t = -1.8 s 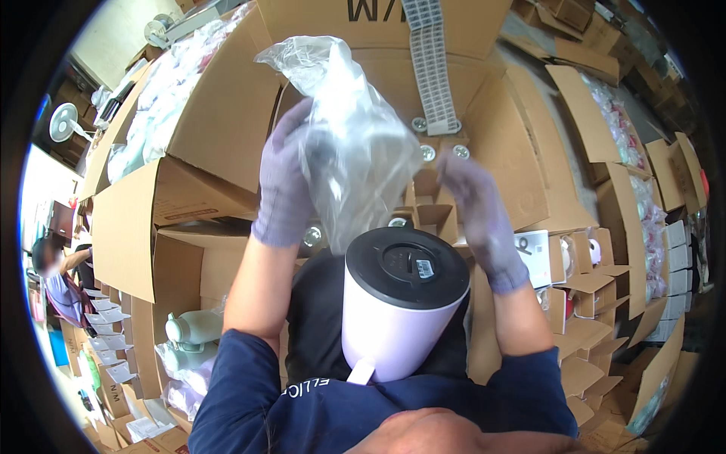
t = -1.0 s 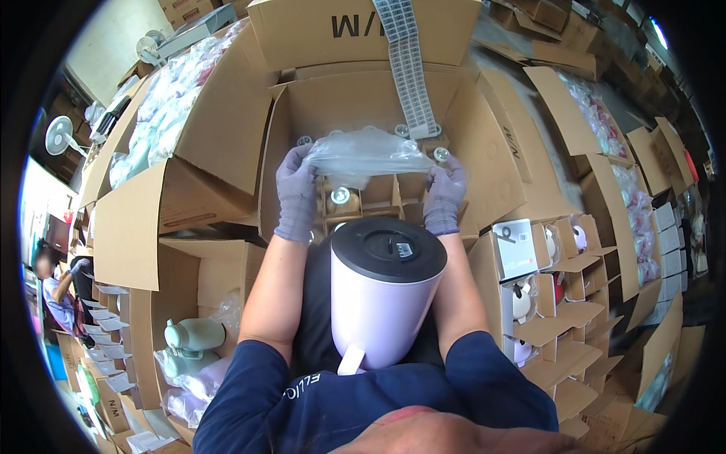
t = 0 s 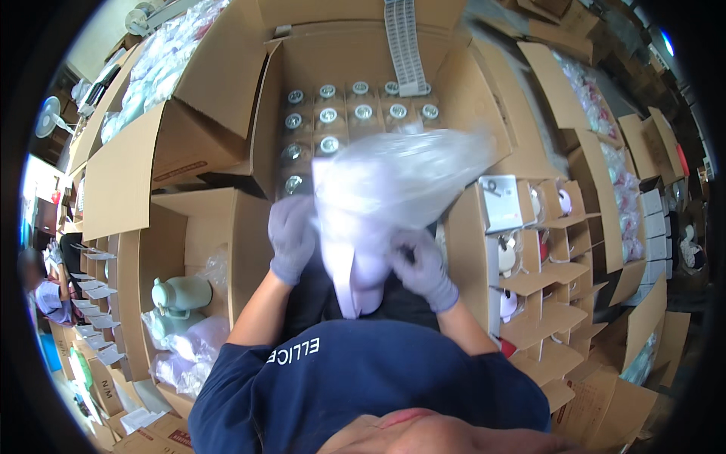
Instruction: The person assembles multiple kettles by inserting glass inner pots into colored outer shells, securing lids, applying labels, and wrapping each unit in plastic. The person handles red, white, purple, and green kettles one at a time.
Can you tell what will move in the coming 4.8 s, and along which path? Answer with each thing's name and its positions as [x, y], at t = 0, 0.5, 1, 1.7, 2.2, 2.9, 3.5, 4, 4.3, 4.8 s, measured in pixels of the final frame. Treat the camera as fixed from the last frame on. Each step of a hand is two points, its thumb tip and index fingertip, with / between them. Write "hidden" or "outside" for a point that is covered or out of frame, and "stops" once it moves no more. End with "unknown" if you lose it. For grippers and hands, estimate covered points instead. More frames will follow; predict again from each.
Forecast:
purple kettle: [357, 238] [357, 238] [358, 232] [340, 234] [486, 241] [585, 331] [555, 272] [555, 281] [555, 288] [555, 305]
clear plastic bag: [397, 182] [376, 105] [355, 193] [332, 204] [471, 204] [601, 316] [551, 264] hidden hidden hidden
mint green kettle: [183, 294] [183, 294] [183, 294] [183, 294] [183, 294] [183, 294] [183, 294] [183, 293] [205, 281] [336, 201]
left hand: [307, 210]/[312, 196] [309, 106]/[311, 102] [315, 272]/[318, 264] [327, 343]/[330, 333] [358, 335]/[379, 325] [333, 258]/[343, 243] [245, 287]/[249, 274] [190, 297]/[176, 312] [193, 271]/[178, 272] [312, 292]/[320, 280]
right hand: [392, 254]/[401, 239] [398, 140]/[398, 139] [397, 261]/[397, 256] [352, 337]/[352, 301] [486, 276]/[510, 236] [600, 348]/[607, 342] [570, 252]/[573, 247] [588, 255]/[594, 245] [530, 242]/[538, 225] [353, 107]/[343, 112]

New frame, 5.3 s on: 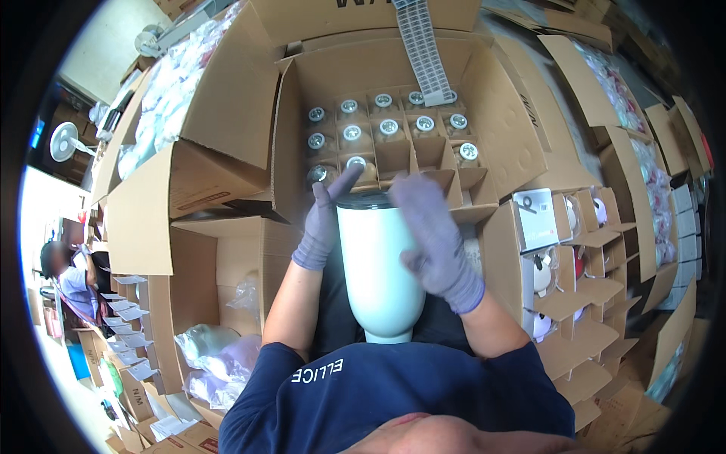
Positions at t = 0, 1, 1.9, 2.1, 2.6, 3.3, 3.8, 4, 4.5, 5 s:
mint green kettle: [381, 270] [383, 257] [383, 257] [383, 257] [383, 257] [383, 257] [383, 257] [383, 257] [452, 300] [438, 302]
black round base cap: [369, 201] [383, 140] [351, 173] [353, 169] [361, 173] stops
silver glass inner pot: [467, 153] [467, 153] [473, 162] [466, 159] [442, 88] [410, 86] [411, 111] [448, 150] [531, 263] hidden
left hand: [320, 187]/[351, 168] [377, 158]/[370, 140] [337, 176]/[320, 162] [358, 179]/[352, 158] [457, 147]/[424, 44] [367, 97]/[366, 82] [380, 160]/[355, 86] [336, 194]/[330, 156] [362, 342]/[332, 268] [375, 311]/[359, 248]
right hand: [400, 241]/[403, 187] [392, 156]/[404, 131] [467, 172]/[472, 152] [459, 169]/[469, 151] [419, 93]/[429, 35] [476, 134]/[459, 102] [494, 112]/[434, 109] [510, 138]/[476, 129] [534, 282]/[531, 232] [491, 326]/[492, 309]

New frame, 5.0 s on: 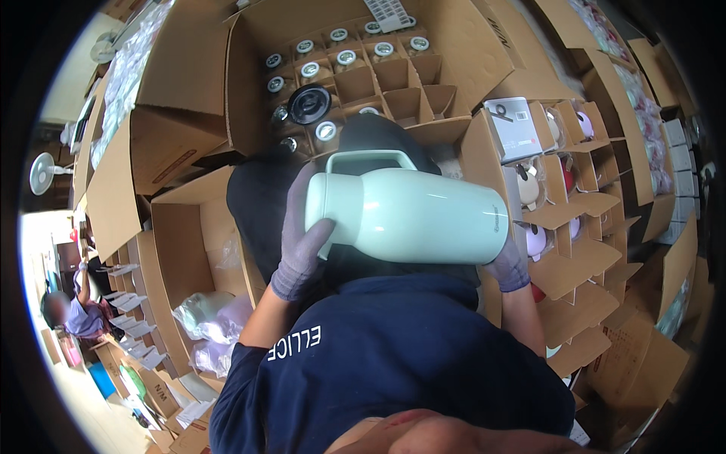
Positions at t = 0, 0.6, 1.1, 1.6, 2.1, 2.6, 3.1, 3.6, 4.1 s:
mint green kettle: [408, 216] [362, 186] [341, 163] [345, 168] [344, 186] [338, 172] [341, 172] [345, 177] [336, 173]
black round base cap: [309, 103] [309, 103] [302, 90] [337, 104] [323, 127] [320, 114] [327, 114] [332, 121] [313, 121]
left hand: [328, 224]/[309, 168] [292, 139]/[299, 145] [302, 96]/[282, 90] [290, 122]/[319, 110] [291, 117]/[322, 120] [265, 100]/[300, 88] [275, 115]/[289, 92] [297, 114]/[317, 94] [305, 113]/[332, 99]
right hand: [476, 241]/[473, 221] [360, 142]/[352, 132] [361, 49]/[364, 34] [380, 102]/[359, 97] [335, 151]/[321, 119] [369, 106]/[331, 79] [347, 134]/[335, 97] [341, 142]/[344, 89] [339, 169]/[317, 97]

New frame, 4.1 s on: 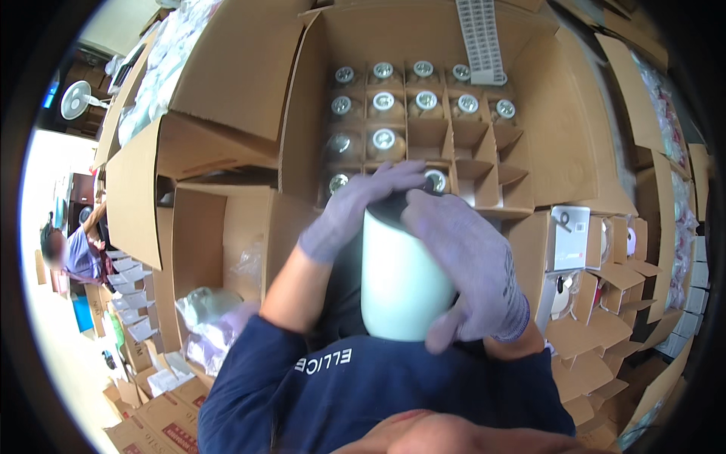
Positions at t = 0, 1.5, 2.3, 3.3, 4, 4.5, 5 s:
mint green kettle: [403, 278] [413, 336] [433, 334] [414, 243] stops
black round base cap: [395, 209] [435, 351] [489, 350] [420, 190] stops
small metal key tool: [561, 220] hidden [500, 306] [581, 254] stops
long strip of labels: [481, 42] [481, 42] [481, 42] [478, 30] [444, 28] [436, 41] [436, 41]
small label sticker: hidden hidden hidden hidden hidden [448, 158] [411, 185]
left hand: [387, 190]/[419, 178] [418, 281]/[425, 283] [377, 329]/[373, 296] [408, 129]/[384, 97] [447, 120]/[449, 105] [401, 123]/[380, 99] [381, 172]/[395, 146]
right hand: [424, 331]/[419, 209] [585, 271]/[587, 260] [511, 307]/[506, 311] [466, 97]/[475, 80] [459, 127]/[469, 116] [461, 165]/[459, 156] [427, 189]/[421, 177]

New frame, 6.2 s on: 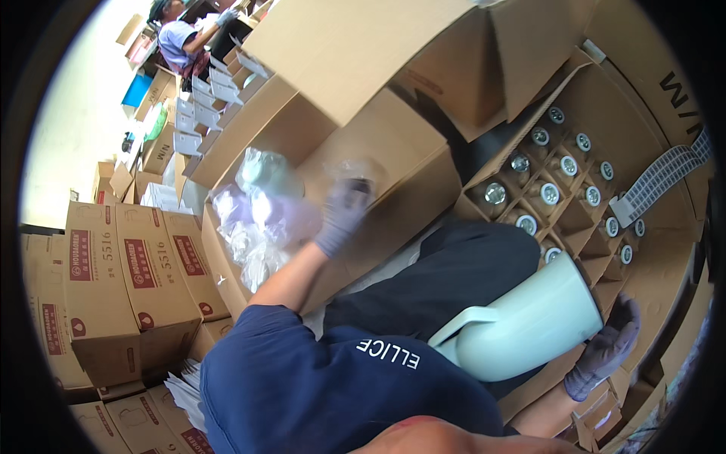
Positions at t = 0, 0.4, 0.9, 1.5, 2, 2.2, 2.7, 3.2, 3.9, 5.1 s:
mint green kettle: [524, 323] [539, 318] [512, 320] [536, 326] [536, 326] [536, 326] [510, 327] outside outside outside
black round base cap: [586, 289] [586, 286] [585, 281] [583, 274] [583, 274] hidden hidden hidden hidden hidden
clear plastic bag: [354, 176] [354, 176] [322, 225] [639, 163] [590, 232] [597, 270] [553, 324] [602, 435] outside [569, 449]
left hand: [357, 191]/[347, 177] [360, 221]/[344, 184] [337, 251]/[343, 230] [604, 159]/[604, 143] [533, 230]/[536, 213] [523, 246]/[531, 218] [422, 278]/[431, 269] [508, 433]/[549, 420] [509, 238]/[522, 226] [494, 233]/[507, 219]
right hand: [632, 328]/[628, 303] [635, 355]/[637, 334] [516, 348]/[595, 261] [702, 237]/[712, 220] [593, 284]/[604, 272] [587, 326]/[609, 328] [441, 372]/[463, 359] outside outside outside

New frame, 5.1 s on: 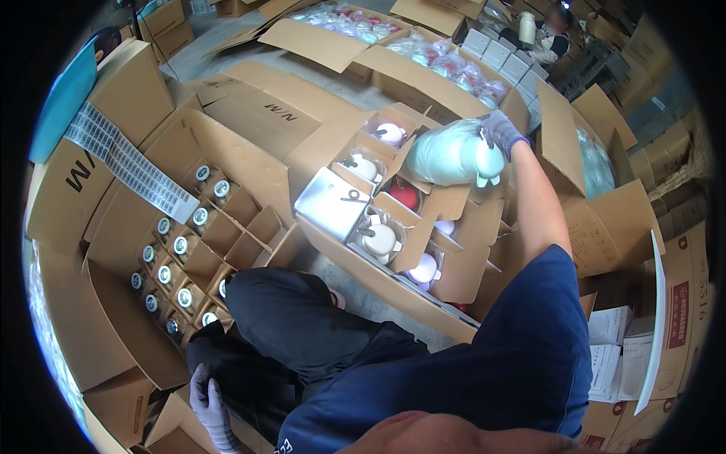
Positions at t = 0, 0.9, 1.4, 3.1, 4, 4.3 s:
purple kettle: outside outside outside [237, 359] stops
black round base cap: hidden hidden outside [165, 299] [171, 346] [171, 346]
left hand: [210, 381]/[201, 366] outside outside [164, 314]/[152, 303] [146, 288]/[88, 295] [89, 298]/[79, 275]
right hand: [479, 132]/[473, 125] [385, 69]/[387, 62] [261, 352]/[235, 336] [190, 286]/[186, 286] [127, 292]/[85, 250] [187, 290]/[171, 243]

